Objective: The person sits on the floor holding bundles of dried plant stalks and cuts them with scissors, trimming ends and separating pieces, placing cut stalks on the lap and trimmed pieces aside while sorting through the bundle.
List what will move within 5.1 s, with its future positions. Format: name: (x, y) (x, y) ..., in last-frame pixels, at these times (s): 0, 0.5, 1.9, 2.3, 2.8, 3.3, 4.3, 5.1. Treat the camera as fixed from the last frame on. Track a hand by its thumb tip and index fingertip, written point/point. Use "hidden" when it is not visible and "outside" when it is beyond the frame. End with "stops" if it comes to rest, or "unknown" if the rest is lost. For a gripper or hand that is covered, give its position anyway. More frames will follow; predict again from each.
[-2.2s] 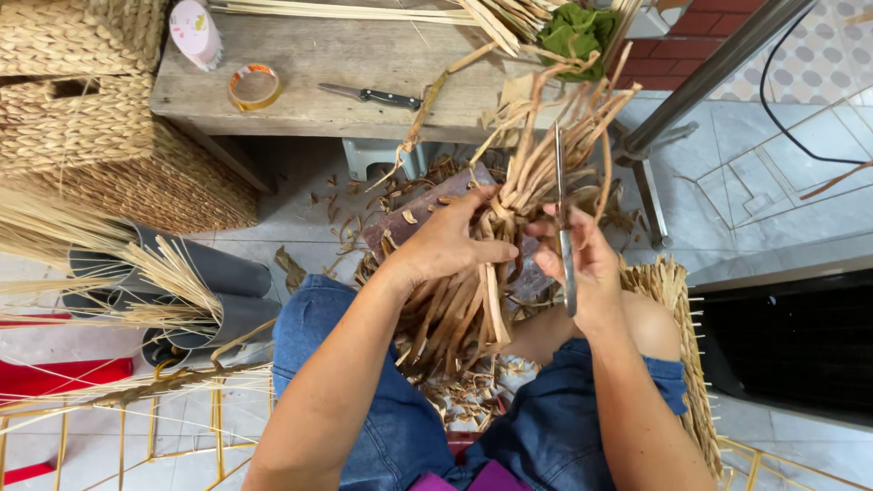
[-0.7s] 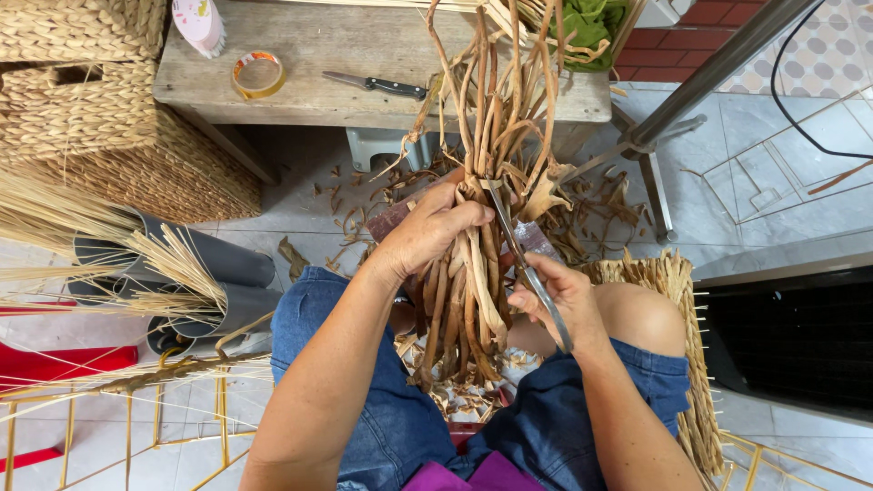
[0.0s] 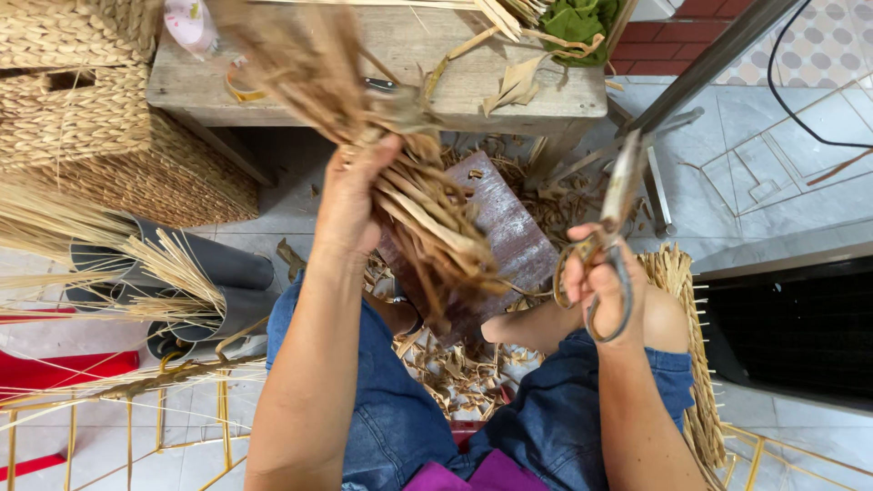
large metal scissors: (604, 239) (671, 234) (611, 232) (604, 234) (555, 266) (532, 273) (533, 275) (584, 246)
bundle of dried stalks: (382, 166) (437, 231) (457, 240) stops
pale dried stalk: hidden hidden hidden (470, 235) (456, 237) (468, 248) (457, 259) (429, 249)
left hand: (393, 140)/(391, 121) (361, 213)/(368, 193) (481, 282)/(479, 268) (459, 263)/(457, 242) (449, 258)/(467, 252) (474, 265)/(465, 237) (466, 257)/(481, 266) (466, 240)/(466, 221)
right hand: (600, 275)/(578, 235) (685, 241)/(649, 220) (605, 235)/(589, 220) (588, 244)/(577, 227) (535, 303)/(534, 249) (510, 307)/(522, 255) (514, 299)/(523, 260) (561, 255)/(562, 240)

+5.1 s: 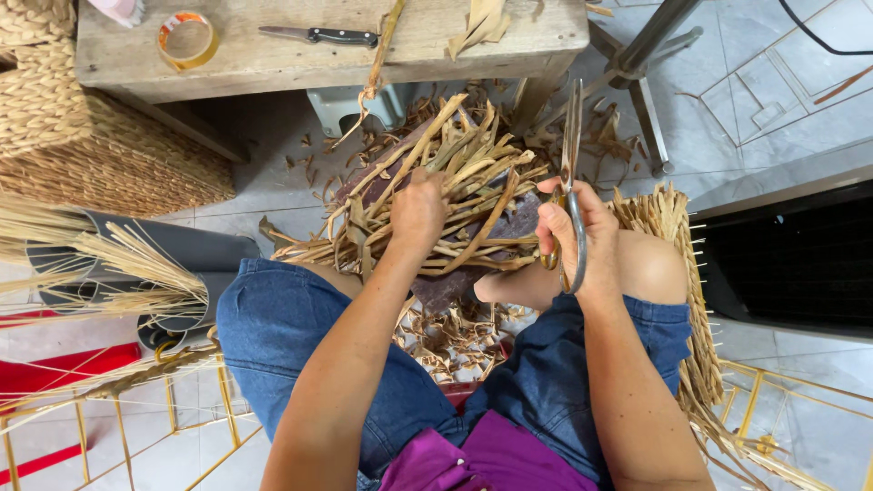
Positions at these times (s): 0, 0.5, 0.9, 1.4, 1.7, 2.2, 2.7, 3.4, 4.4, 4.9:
large metal scissors: (567, 194) (556, 204) (551, 213) (542, 219) (538, 221) (542, 219) (515, 209) (431, 231) (414, 333) (446, 309)
pale dried stalk: (409, 211) (376, 181) (394, 200) (436, 210) (431, 206) (431, 206) (413, 197) (119, 304) (120, 364) (146, 360)
golden dried stalk: hidden (439, 154) (454, 186) (459, 188) (460, 196) (447, 202) (424, 186) (147, 293) (127, 347) (155, 346)
left hand: (446, 198)/(445, 177) (416, 193)/(410, 175) (430, 207)/(419, 179) (458, 211)/(467, 181) (461, 201)/(463, 193) (460, 198)/(456, 196) (444, 191)/(445, 180) outside/(5, 297) outside outside
right hand: (542, 206)/(544, 189) (532, 221)/(537, 196) (522, 229)/(532, 203) (514, 242)/(529, 202) (509, 247)/(525, 207) (520, 240)/(532, 216) (496, 233)/(512, 195) (439, 248)/(431, 210) (447, 378)/(401, 318) (453, 352)/(430, 305)

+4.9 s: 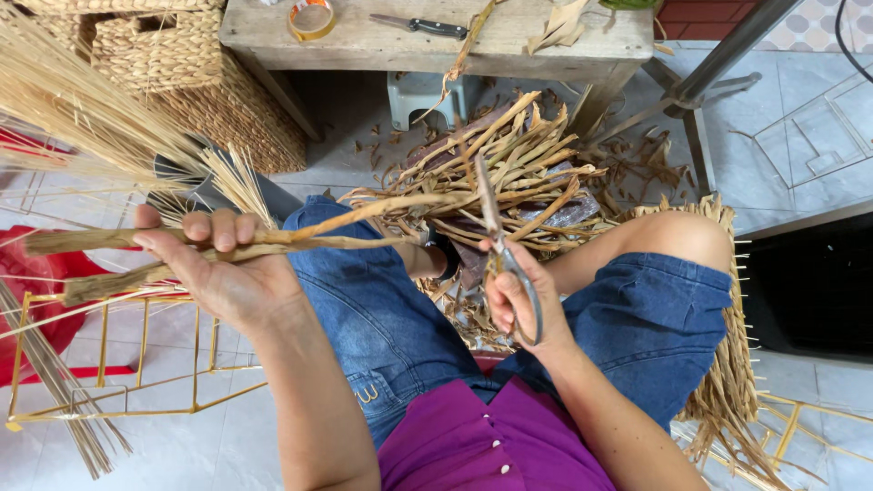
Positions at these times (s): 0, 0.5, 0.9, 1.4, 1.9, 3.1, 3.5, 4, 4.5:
large metal scissors: (499, 248) (426, 293) (424, 326) (411, 321) (410, 316) (601, 172) (597, 186) (615, 174) (614, 175)
pale dried stalk: (239, 254) (165, 304) (202, 452) (198, 483) (183, 470) outside outside stops
golden dried stalk: (252, 237) (204, 283) (170, 466) outside (172, 478) hidden outside stops
long leafy dried stalk: (477, 25) (477, 25) (477, 25) (477, 25) (477, 25) (477, 25) (478, 28) (566, 75) (471, 94)
left hand: (134, 249)/(138, 216) (33, 313)/(46, 274) outside outside outside outside (470, 60)/(470, 29) (548, 77)/(563, 72) (488, 91)/(496, 62)
right hand: (502, 280)/(483, 249) (439, 307)/(419, 297) (432, 360)/(421, 316) (419, 339)/(399, 325) (415, 344)/(398, 325) (594, 185)/(581, 174) (592, 199)/(581, 186) (607, 184)/(596, 172) (598, 194)/(599, 168)

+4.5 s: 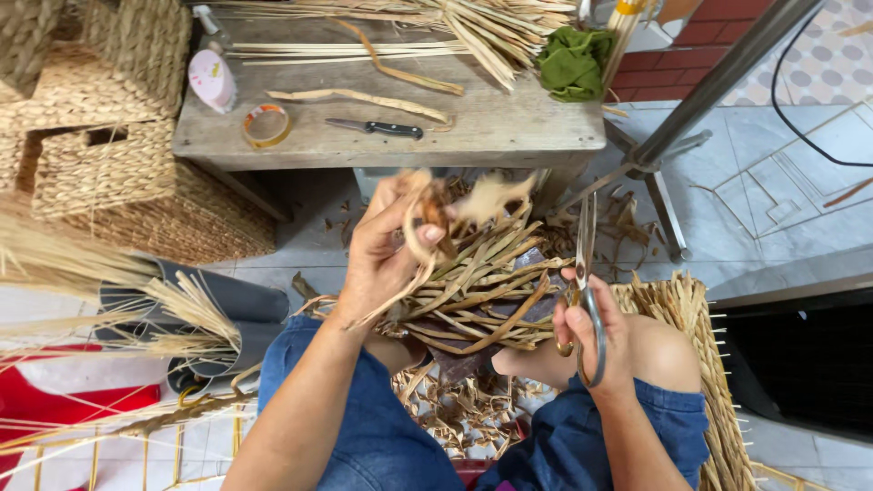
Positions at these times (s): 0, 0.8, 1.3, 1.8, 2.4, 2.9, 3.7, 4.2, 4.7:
large metal scissors: (584, 286) (566, 310) (571, 311) (609, 300) (531, 326) (429, 354) (541, 288) (679, 261) (683, 253)
long leafy dried stalk: (430, 218) (409, 273) (399, 282) (392, 270) (211, 209) (228, 243) (321, 232) (303, 203) (315, 57)
left hand: (443, 234)/(448, 209) (513, 274)/(520, 225) (508, 267)/(504, 248) (496, 251)/(495, 223) (37, 242)/(30, 205) (34, 266)/(46, 236) (185, 194)/(189, 172) (253, 169)/(269, 161) (372, 64)/(359, 26)
right hand: (569, 310)/(568, 275) (542, 346)/(556, 291) (547, 347)/(559, 288) (577, 321)/(586, 290) (511, 351)/(509, 308) (458, 387)/(411, 358) (506, 306)/(535, 256) (650, 270)/(654, 246) (678, 268)/(665, 242)

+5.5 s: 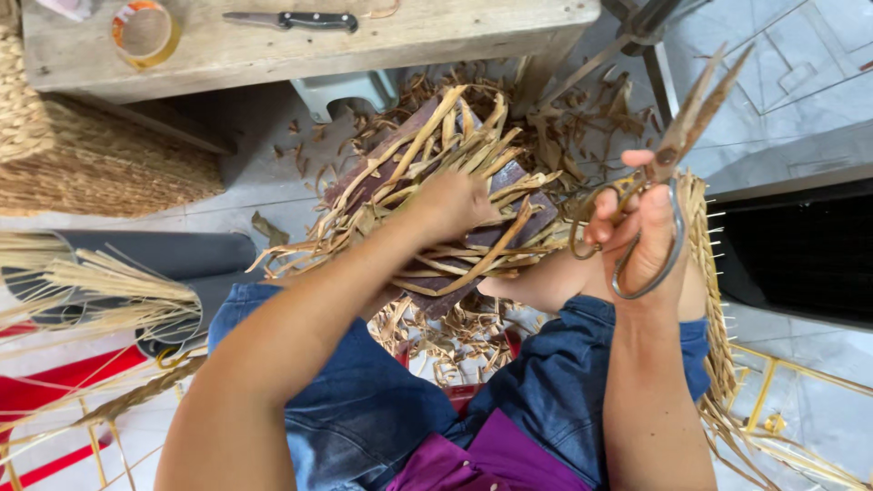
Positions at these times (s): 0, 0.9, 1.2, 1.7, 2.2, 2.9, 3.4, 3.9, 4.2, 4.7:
large metal scissors: (655, 175) (548, 233) (536, 231) (593, 206) (492, 243) (520, 227) (584, 209) (595, 200) (583, 202) (554, 203)
orange-brown dried stalk: hidden (429, 203) (434, 208) (437, 203) (261, 149) (300, 124) (333, 145) hidden hidden hidden
left hand: (488, 222)/(471, 209) (460, 198)/(459, 168) (467, 211)/(467, 174) (458, 210)/(453, 177) (233, 107)/(263, 76) (280, 107)/(305, 79) (320, 94)/(311, 60) unknown
right hand: (665, 194)/(635, 160) (521, 261)/(522, 209) (514, 268)/(514, 216) (566, 229)/(566, 199) (475, 268)/(473, 229) (497, 250)/(494, 224) (568, 219)/(562, 200) (586, 209)/(575, 191) (572, 214)/(563, 200) (538, 213)/(531, 200)

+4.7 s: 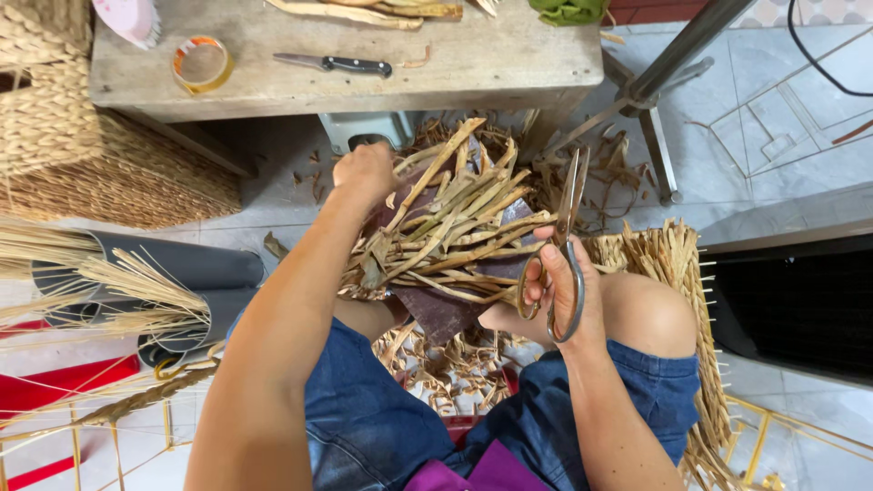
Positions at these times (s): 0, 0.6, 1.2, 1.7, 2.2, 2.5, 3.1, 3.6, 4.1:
large metal scissors: (561, 240) (521, 262) (533, 263) (531, 265) (567, 250) (489, 273) (397, 281) (405, 293) (617, 212)
slender tan dried stalk: (382, 175) (416, 190) (449, 226) (442, 229) (401, 186) (260, 119) (299, 127) (224, 122) hidden
left hand: (401, 179)/(389, 162) (413, 185)/(432, 188) (455, 226)/(466, 223) (458, 234)/(461, 220) (408, 177)/(404, 160) (255, 106)/(250, 93) (300, 138)/(301, 127) (246, 126)/(231, 115) unknown
right hand: (546, 249)/(539, 236) (496, 286)/(507, 244) (505, 284)/(515, 248) (503, 285)/(515, 248) (538, 267)/(539, 249) (479, 297)/(468, 270) (411, 282)/(378, 290) (400, 309)/(389, 306) (599, 232)/(585, 209)

